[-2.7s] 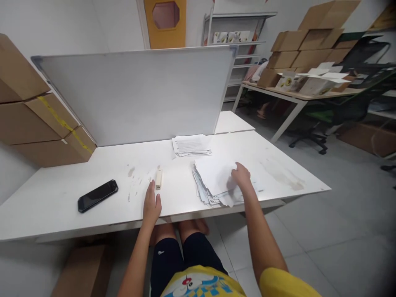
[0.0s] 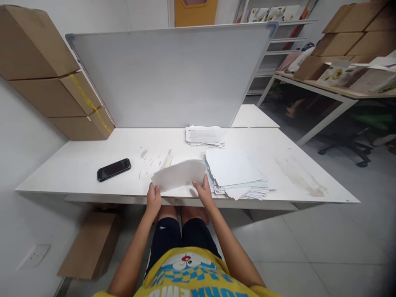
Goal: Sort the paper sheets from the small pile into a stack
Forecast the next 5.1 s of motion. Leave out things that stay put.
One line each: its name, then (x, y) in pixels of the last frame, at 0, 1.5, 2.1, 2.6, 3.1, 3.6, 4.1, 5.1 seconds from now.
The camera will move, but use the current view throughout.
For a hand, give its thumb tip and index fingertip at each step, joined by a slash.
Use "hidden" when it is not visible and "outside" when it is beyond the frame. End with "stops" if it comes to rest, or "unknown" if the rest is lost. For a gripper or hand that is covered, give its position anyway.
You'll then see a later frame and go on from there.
set of blank white sheets: (178, 175) (176, 186) (182, 181) (188, 180) (228, 166) (232, 166) stops
set of printed form sheets: (204, 134) (204, 134) (204, 134) (204, 134) (204, 134) (204, 137) (199, 137) (188, 166)
left hand: (158, 186)/(159, 186) (152, 185)/(154, 179) (176, 177)/(172, 164) (178, 175)/(173, 164) (166, 166)/(158, 157) (170, 169)/(168, 161) (168, 167)/(167, 161) (163, 170)/(164, 171)
right hand: (195, 181)/(197, 173) (193, 187)/(197, 177) (193, 183)/(201, 172) (201, 184)/(210, 171) (247, 162)/(252, 145) (190, 143)/(191, 141) (201, 133)/(199, 132) (210, 170)/(210, 166)

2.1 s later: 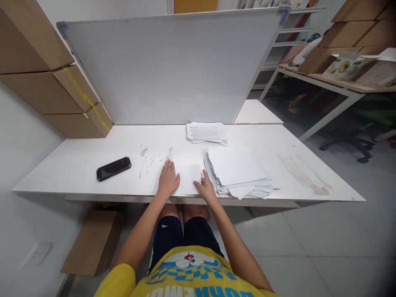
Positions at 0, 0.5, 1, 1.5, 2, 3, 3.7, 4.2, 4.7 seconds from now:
set of blank white sheets: (184, 180) (191, 179) (232, 164) (236, 165) stops
set of printed form sheets: (206, 131) (206, 131) (206, 131) (206, 134) (201, 134) (192, 166) (179, 174) (175, 182) (183, 183)
left hand: (178, 175)/(174, 163) (180, 174)/(175, 162) (167, 164)/(159, 155) (171, 167)/(169, 159) (169, 165)/(168, 159) (165, 170)/(166, 170) (154, 179)/(154, 174) (151, 179)/(146, 173) (169, 176)/(169, 165)
right hand: (194, 182)/(203, 170) (203, 183)/(212, 170) (250, 159)/(255, 142) (191, 140)/(192, 138) (203, 129)/(201, 129) (213, 169)/(213, 164) (198, 179)/(198, 175) (195, 185)/(194, 183) (201, 185)/(198, 177)

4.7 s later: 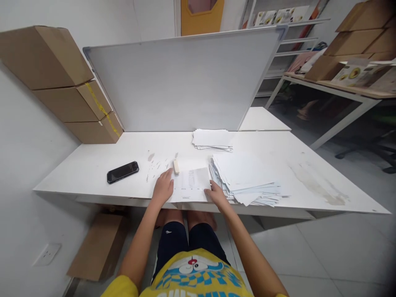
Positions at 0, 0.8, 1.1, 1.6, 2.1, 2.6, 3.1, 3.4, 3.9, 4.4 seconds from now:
set of printed form sheets: (189, 185) (193, 182) (221, 171) (238, 166) stops
set of blank white sheets: (212, 138) (212, 138) (212, 138) (212, 138) (203, 140) (209, 132) (210, 138) (211, 138) (210, 138) (204, 148)
left hand: (175, 179)/(175, 168) (175, 178)/(178, 167) (174, 172)/(170, 159) (171, 171)/(164, 161) (173, 172)/(168, 164) (173, 173)/(169, 165) (172, 173)/(169, 165) (172, 173)/(169, 165) (171, 173)/(168, 166) (168, 173)/(165, 164)
right hand: (206, 188)/(203, 181) (206, 187)/(203, 178) (247, 176)/(245, 165) (220, 147)/(219, 136) (207, 143)/(208, 145) (211, 138)/(209, 136) (199, 141)/(205, 138) (198, 142)/(204, 139) (202, 141)/(204, 133) unknown

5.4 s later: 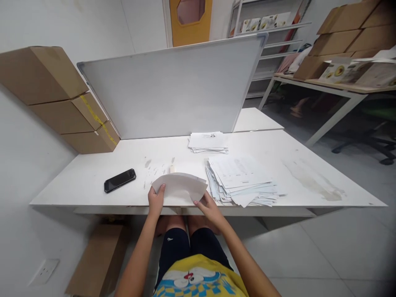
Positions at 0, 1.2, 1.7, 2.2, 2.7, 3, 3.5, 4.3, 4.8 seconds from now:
set of blank white sheets: (179, 188) (173, 202) (179, 198) (188, 196) (192, 194) (192, 196) (230, 172) (240, 171) (240, 171)
set of sheets with ID photo print: (207, 139) (207, 139) (207, 139) (207, 139) (207, 139) (207, 139) (207, 139) (207, 139) (199, 143)
left hand: (163, 185)/(160, 182) (151, 201)/(149, 198) (157, 195)/(157, 190) (163, 194)/(165, 190) (171, 183)/(180, 179) (167, 187)/(179, 179) (170, 185)/(179, 180) (171, 187)/(180, 182) (172, 184)/(180, 182)
right hand: (198, 198)/(195, 190) (196, 206)/(194, 203) (199, 203)/(199, 201) (210, 195)/(210, 191) (215, 196)/(215, 193) (214, 199)/(213, 196) (259, 177)/(259, 171) (198, 151)/(201, 144) (203, 149)/(206, 152)

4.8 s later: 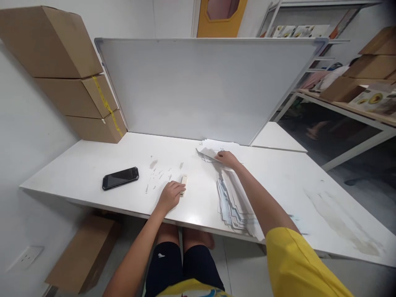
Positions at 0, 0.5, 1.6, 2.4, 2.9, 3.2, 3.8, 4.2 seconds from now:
set of sheets with ID photo print: (213, 151) (217, 152) (218, 153) (202, 164) (185, 176) (181, 216) (186, 231) (195, 238)
left hand: (177, 191)/(186, 191) (177, 191)/(186, 190) (177, 192)/(187, 189) (177, 192)/(187, 189) (178, 197)/(182, 190) (168, 236)/(166, 225) (164, 242)/(162, 234) (165, 242)/(166, 236)
right hand: (215, 157)/(218, 161) (219, 156)/(217, 154) (209, 164)/(212, 156) unknown

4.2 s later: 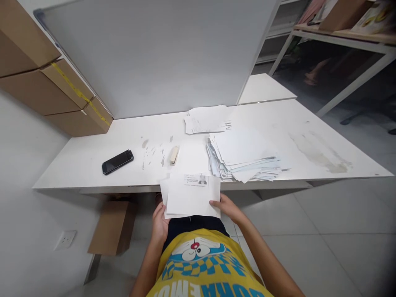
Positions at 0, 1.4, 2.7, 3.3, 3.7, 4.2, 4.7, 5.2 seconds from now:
set of sheets with ID photo print: (191, 196) (177, 179) (193, 178) (239, 148) (235, 147) stops
set of faintly printed sheets: (207, 120) (207, 120) (207, 120) (207, 120) (207, 120) (202, 122) (202, 122) (191, 122)
left hand: (166, 204)/(167, 200) (158, 183)/(153, 178) (177, 171)/(176, 159) (177, 166)/(167, 151) (178, 165)/(170, 152) (176, 165)/(171, 153) (177, 164)/(173, 153) (174, 164)/(171, 154)
right hand: (209, 201)/(207, 197) (197, 178)/(198, 174) (212, 186)/(214, 172) (265, 151)/(267, 135) (234, 129)/(235, 117) (193, 129)/(193, 130) (188, 131)/(192, 128) (198, 130)/(193, 125)

